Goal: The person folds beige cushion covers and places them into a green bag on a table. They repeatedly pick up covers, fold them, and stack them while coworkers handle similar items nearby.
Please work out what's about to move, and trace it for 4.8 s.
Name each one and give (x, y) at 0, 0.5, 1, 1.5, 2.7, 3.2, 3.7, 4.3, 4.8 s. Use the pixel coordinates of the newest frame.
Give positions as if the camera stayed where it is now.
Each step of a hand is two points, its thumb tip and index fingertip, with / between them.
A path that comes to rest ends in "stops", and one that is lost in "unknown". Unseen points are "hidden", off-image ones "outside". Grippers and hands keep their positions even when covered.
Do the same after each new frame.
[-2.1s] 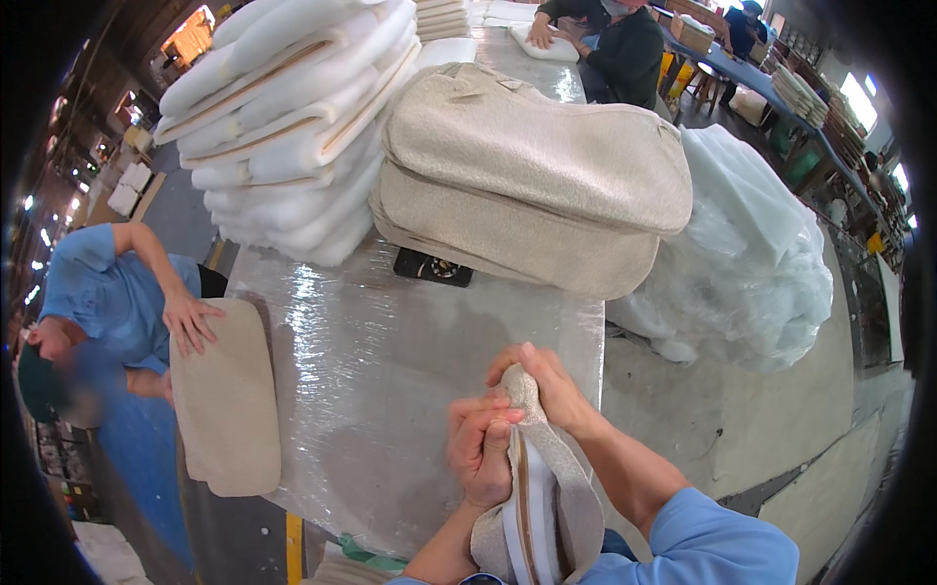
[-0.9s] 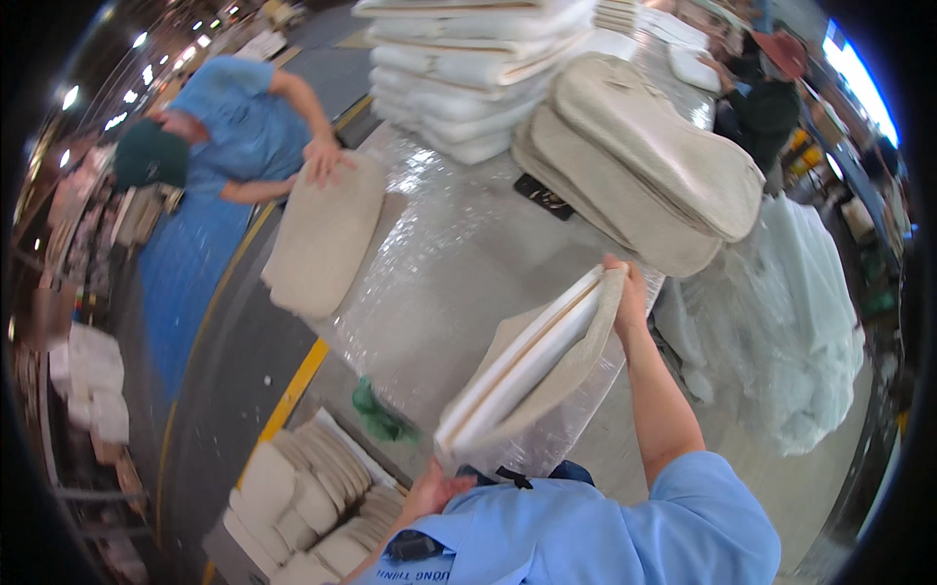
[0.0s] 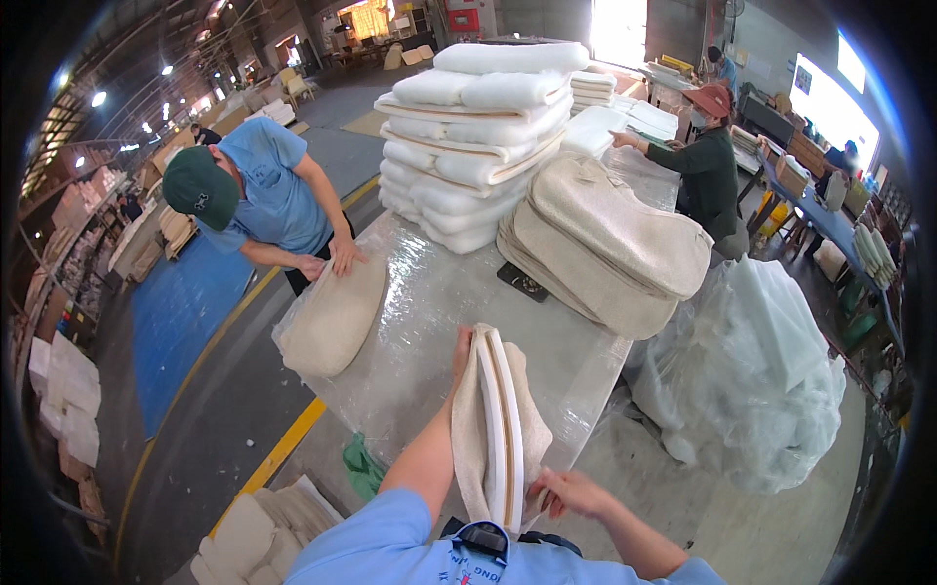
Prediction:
beige cushion cover with white padded insert: (498, 427) (502, 426) (509, 426) (514, 420) (506, 370) (485, 369) (496, 398) (490, 375) (490, 378)
left hand: (459, 323)/(494, 328) (494, 350)/(485, 347) (491, 332)/(473, 315) (496, 330)/(485, 314) (483, 316)/(501, 341) (482, 296)/(496, 316) (479, 350)/(501, 358) (470, 300)/(493, 318) (476, 338)/(464, 315)
right hand: (538, 480)/(535, 484) (493, 330)/(496, 319) (502, 325)/(498, 317) (501, 334)/(492, 328) (518, 333)/(514, 342) (491, 334)/(490, 342) (497, 337)/(495, 346) (490, 334)/(487, 336) (485, 320)/(482, 307)

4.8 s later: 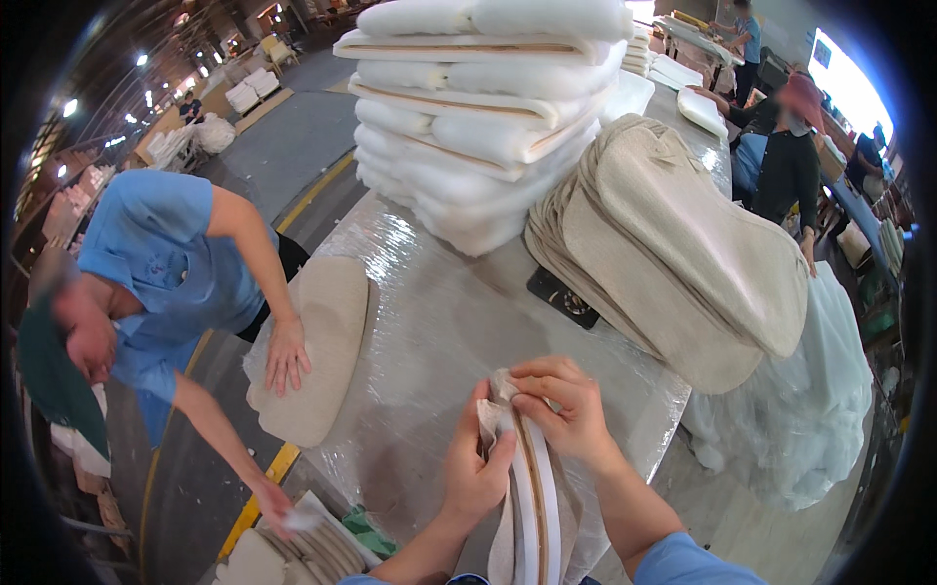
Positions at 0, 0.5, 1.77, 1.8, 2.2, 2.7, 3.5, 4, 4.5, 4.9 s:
beige cushion cover with white padded insert: (533, 494) (531, 496) (534, 507) (535, 507) (530, 503) (537, 497) (543, 469) hidden hidden hidden
left hand: (511, 433)/(490, 387) (496, 416)/(500, 398) (516, 449)/(517, 437) (514, 448)/(517, 434) (502, 373)/(526, 383) (491, 426)/(502, 405) outside unknown
right hand: (523, 399)/(519, 382) (522, 408)/(526, 409) (524, 432)/(521, 432) (525, 431)/(523, 430) (515, 436)/(519, 435) (508, 415)/(509, 388) (492, 390)/(472, 348) (488, 409)/(455, 368) (426, 494)/(391, 449) (474, 462)/(446, 422)

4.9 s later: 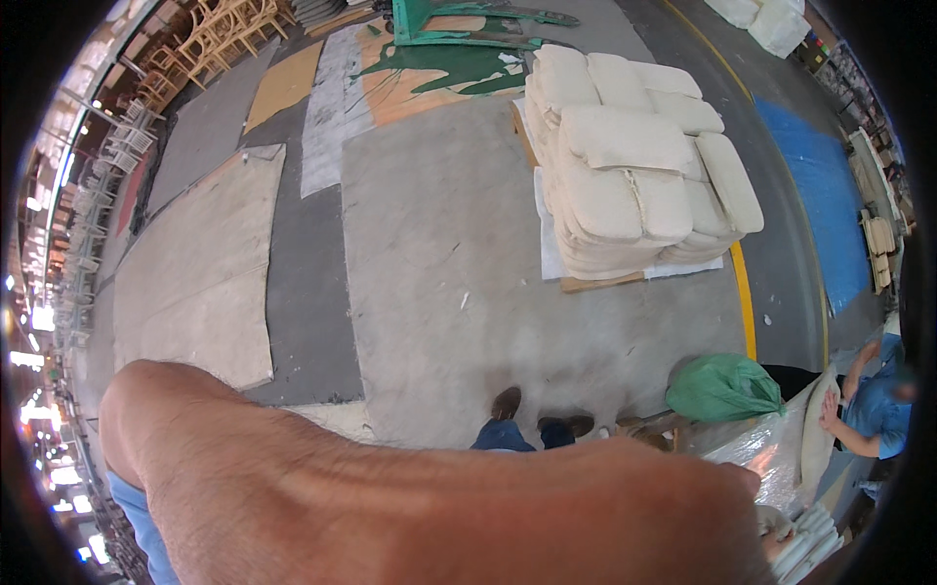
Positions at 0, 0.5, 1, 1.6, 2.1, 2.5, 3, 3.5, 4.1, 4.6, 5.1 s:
beige cushion cover with white padded insert: hidden (731, 507) (712, 509) (719, 515) (725, 517) (730, 519) (719, 550) (709, 541) (722, 542) (688, 524) (674, 517)
left hand: outside/(702, 555) (613, 381)/(656, 298) (654, 451)/(661, 430) (759, 513)/(761, 507) (771, 511)/(771, 508) (779, 482)/(769, 488) (714, 542)/(712, 543) (749, 455)/(739, 460) (761, 464)/(744, 471) (725, 460)/(719, 457) (696, 488)/(705, 477)
right hand: (777, 522)/(792, 523) (784, 504)/(803, 498) (763, 503)/(779, 505) (762, 515)/(766, 516) (765, 519)/(768, 520) (756, 539)/(756, 533) outside/(721, 564) outside/(672, 581) outside (666, 559)/(655, 559) (672, 543)/(672, 544)

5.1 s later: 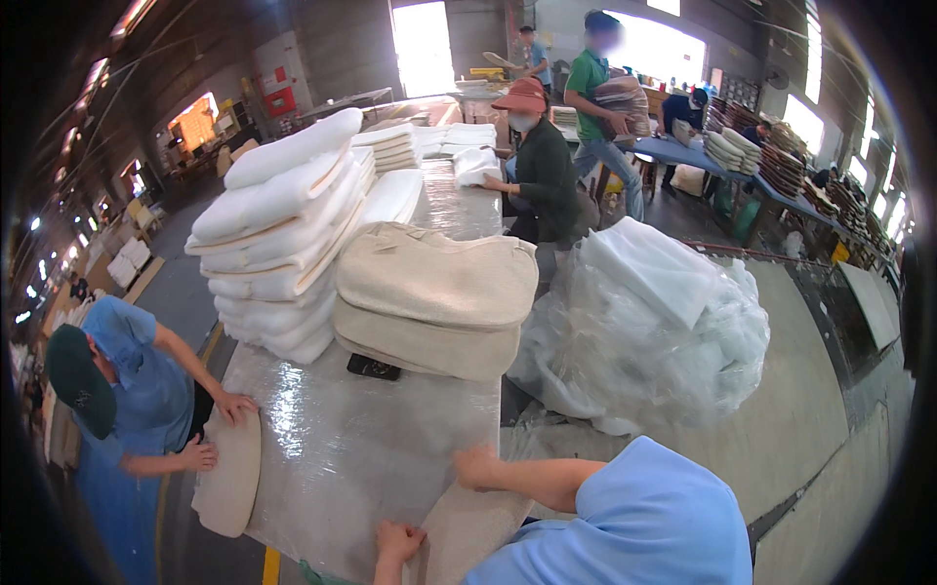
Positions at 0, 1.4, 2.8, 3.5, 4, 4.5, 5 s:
beige cushion cover with white padded insert: (468, 529) (462, 532) (466, 529) (469, 534) (455, 522) (470, 532) (448, 538)
left hand: (429, 536)/(409, 529) (398, 534)/(396, 543) (416, 522)/(408, 531) (413, 507)/(411, 517) outside/(390, 584) outside (375, 570)/(362, 579)
right hand: (463, 477)/(459, 467) (432, 487)/(437, 493) (425, 485)/(436, 488) (427, 491)/(438, 494) (481, 498)/(493, 465) (477, 499)/(498, 473) (481, 477)/(503, 463)

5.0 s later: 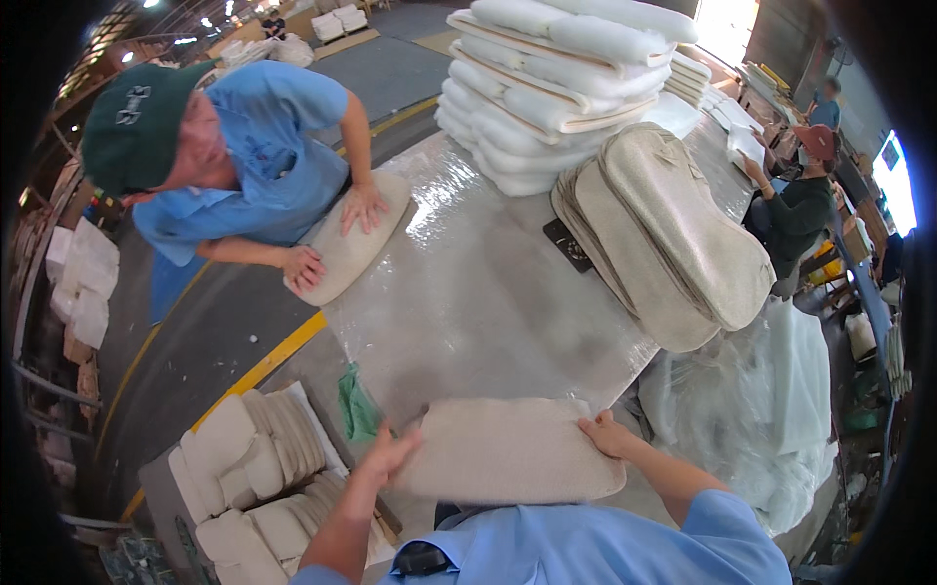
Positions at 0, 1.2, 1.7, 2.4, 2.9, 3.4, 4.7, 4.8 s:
beige cushion cover with white padded insert: (508, 450) (482, 444) (483, 451) (481, 466) (498, 454) (502, 450) (479, 457) (477, 461)
left hand: (421, 428)/(396, 421) (454, 492)/(470, 453) (472, 434)/(456, 414) (470, 399)/(458, 399) (464, 405)/(453, 412) (450, 416)/(444, 415) (482, 469)/(477, 443) (480, 462)/(474, 440)
right hand: (579, 422)/(599, 423) (557, 421)/(563, 410) (529, 446)/(533, 432) (483, 412)/(486, 398) (479, 396)/(485, 399) (489, 404)/(495, 404) (494, 485)/(478, 449) (491, 478)/(477, 446)

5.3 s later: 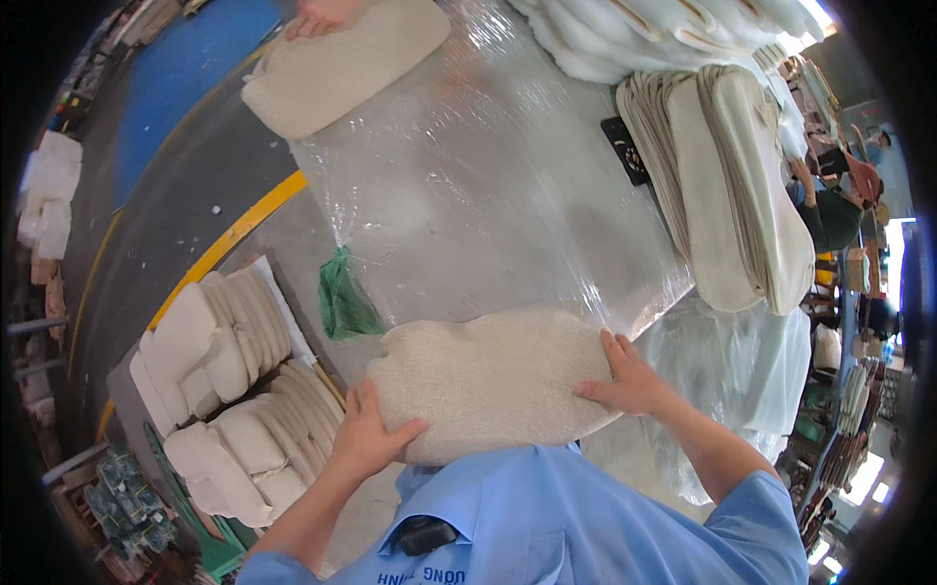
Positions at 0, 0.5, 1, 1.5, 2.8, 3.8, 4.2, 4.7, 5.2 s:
beige cushion cover with white padded insert: (493, 385) (501, 392) (489, 362) (579, 335) (498, 282) (520, 298) (528, 305) (538, 314) (552, 311)
left hand: (421, 421)/(371, 375) (401, 382)/(378, 382) (413, 328)/(394, 327) (563, 243)/(549, 200) (549, 153)/(551, 168) (533, 135)/(534, 152) (544, 138)/(537, 150) (515, 135)/(551, 148) (556, 186)/(549, 182)
right hand: (573, 388)/(607, 327) (559, 344)/(598, 330) (561, 319)/(580, 314) (648, 401)/(618, 374) (671, 404)/(702, 312) unknown

